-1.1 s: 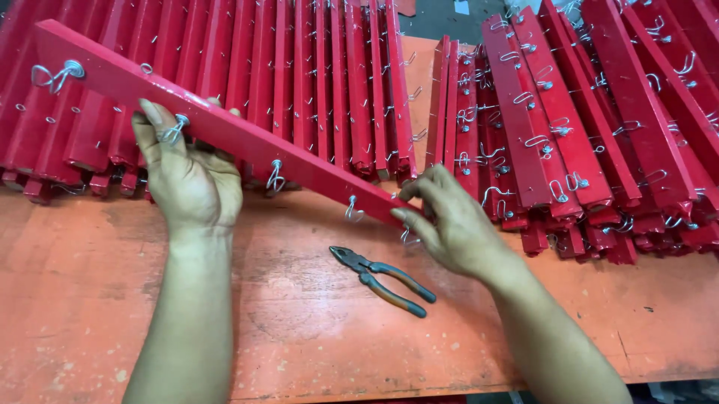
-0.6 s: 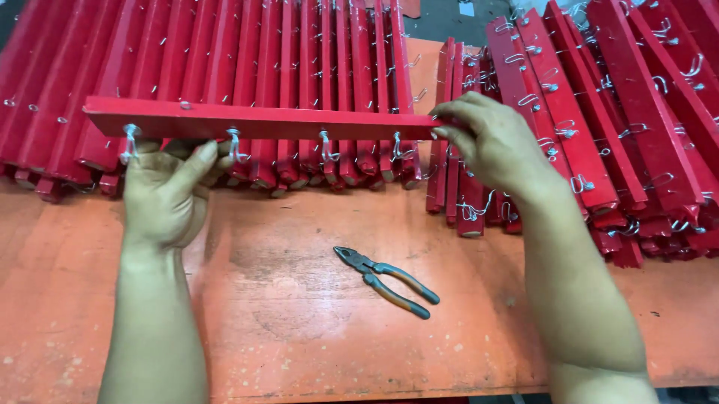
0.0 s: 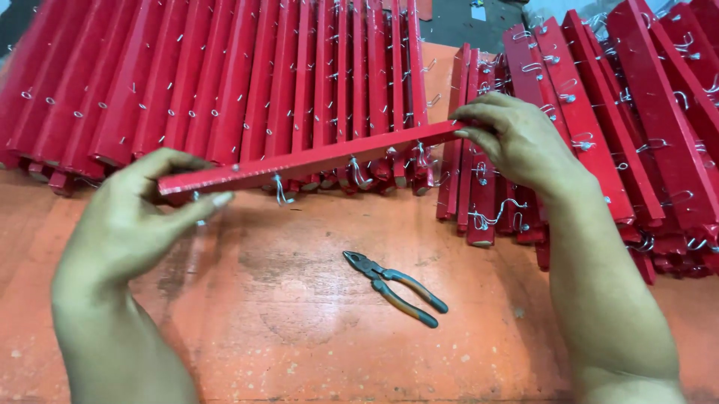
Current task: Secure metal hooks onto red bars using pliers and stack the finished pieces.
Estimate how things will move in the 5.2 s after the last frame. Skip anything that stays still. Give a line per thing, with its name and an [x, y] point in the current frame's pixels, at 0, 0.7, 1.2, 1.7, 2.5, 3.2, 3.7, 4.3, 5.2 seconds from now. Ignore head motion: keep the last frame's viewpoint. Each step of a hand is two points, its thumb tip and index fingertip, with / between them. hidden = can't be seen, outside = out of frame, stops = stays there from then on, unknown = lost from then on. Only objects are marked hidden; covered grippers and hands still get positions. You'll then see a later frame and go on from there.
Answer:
red bar with metal hooks: [320, 158] [315, 116] [256, 93] [49, 44] outside [7, 13] [7, 7] outside hidden
left hand: [225, 203]/[212, 178] [222, 184]/[182, 206] [186, 181]/[148, 206] [44, 111]/[9, 136] outside [2, 105]/outside [7, 109]/outside outside [460, 184]/[465, 163]
right hand: [458, 132]/[456, 113] [412, 97]/[417, 73] [318, 141]/[318, 99] [238, 141]/[235, 100] [108, 129]/[121, 87] [56, 117]/[75, 61] [50, 130]/[44, 86] [46, 123]/[59, 76] [473, 202]/[473, 179]

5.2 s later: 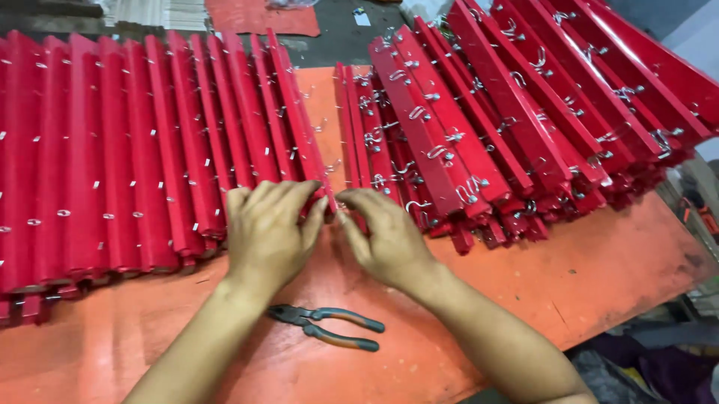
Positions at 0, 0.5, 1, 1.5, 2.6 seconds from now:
left hand: [321, 206]/[320, 185] [374, 192]/[360, 190] [367, 187]/[348, 182] [367, 185]/[360, 171] [511, 108]/[500, 92]
right hand: [341, 217]/[334, 197] [390, 187]/[391, 179] [401, 181]/[397, 178] [407, 178]/[401, 174] [519, 109]/[531, 109]

